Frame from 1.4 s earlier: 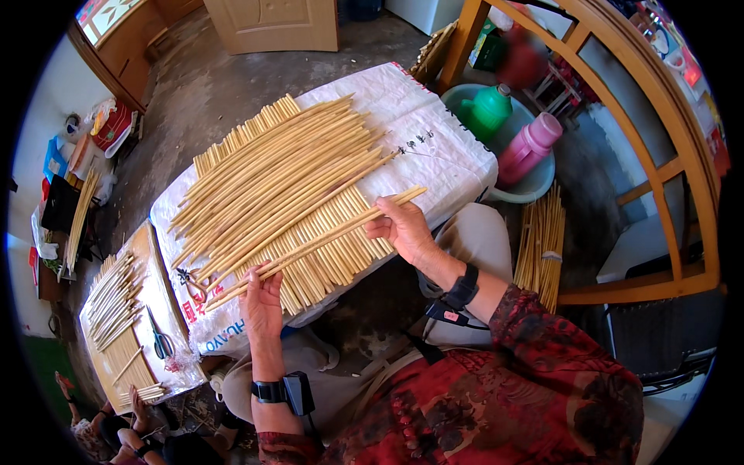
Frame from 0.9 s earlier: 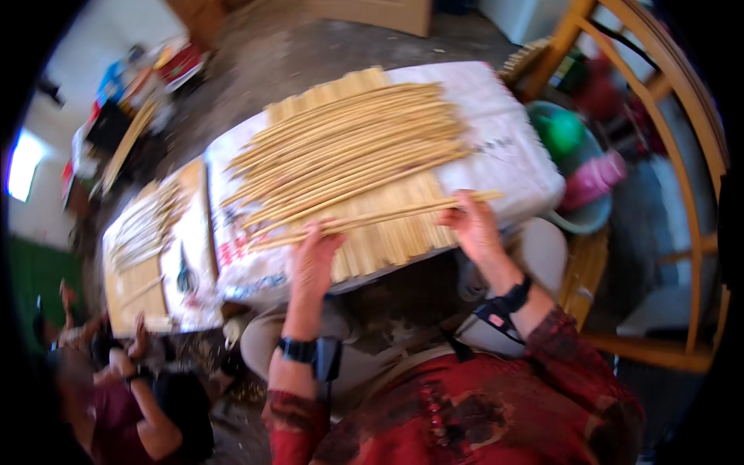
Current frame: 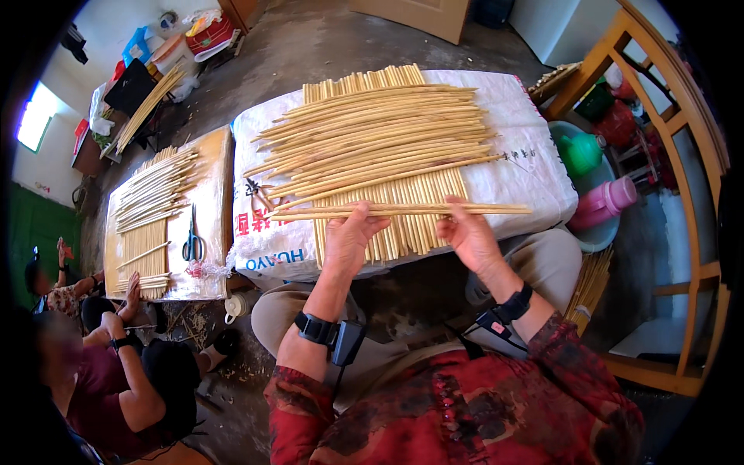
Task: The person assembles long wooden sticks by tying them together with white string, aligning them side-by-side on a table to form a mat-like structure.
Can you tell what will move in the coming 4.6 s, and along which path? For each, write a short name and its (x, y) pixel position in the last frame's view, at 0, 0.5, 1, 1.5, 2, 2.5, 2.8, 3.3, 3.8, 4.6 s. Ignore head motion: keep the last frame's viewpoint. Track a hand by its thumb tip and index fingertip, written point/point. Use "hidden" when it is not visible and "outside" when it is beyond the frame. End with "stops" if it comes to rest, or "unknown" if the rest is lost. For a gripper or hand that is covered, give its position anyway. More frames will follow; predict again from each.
pair of long wooden sticks: (399, 209) (399, 215) (387, 222) (403, 207) (415, 210) (412, 210) (412, 208) (410, 211) (420, 207) (454, 220)
left hand: (361, 204)/(369, 201) (360, 207)/(366, 206) (379, 212)/(391, 208) (368, 210)/(379, 203) (373, 212)/(381, 206) (369, 212)/(381, 205) (345, 206)/(360, 202) (341, 212)/(352, 206) (350, 220)/(364, 223) (421, 234)/(419, 249)
right hand: (458, 210)/(449, 204) (440, 225)/(426, 209) (436, 230)/(429, 244) (445, 232)/(439, 222) (447, 198)/(431, 199) (458, 200)/(447, 200) (471, 196)/(460, 197) (466, 202)/(454, 201) (460, 197)/(448, 197) (468, 210)/(453, 211)

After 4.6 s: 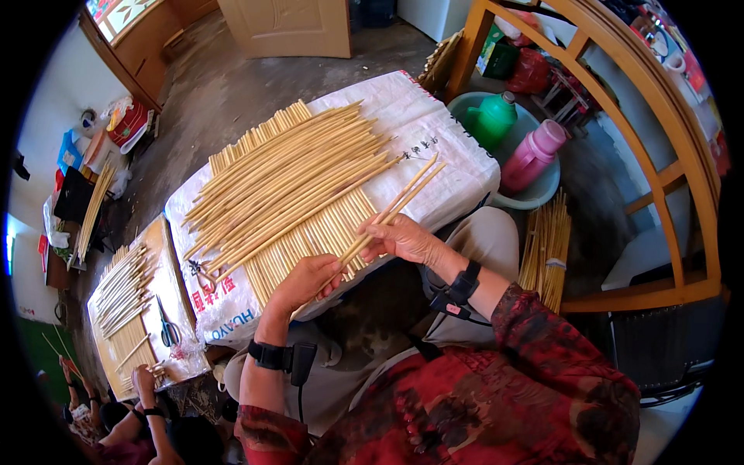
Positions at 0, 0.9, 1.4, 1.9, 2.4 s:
pair of long wooden sticks: (364, 239) (356, 228) (332, 249) (334, 250) (329, 259)
left hand: (338, 263)/(343, 277) (321, 259)/(322, 271) (330, 251)/(330, 261) (330, 252)/(333, 263) (323, 260)/(320, 271)
right hand: (372, 227)/(361, 231) (361, 213)/(353, 223) (372, 207)/(363, 215) (372, 212)/(364, 218) (358, 237)/(350, 241)

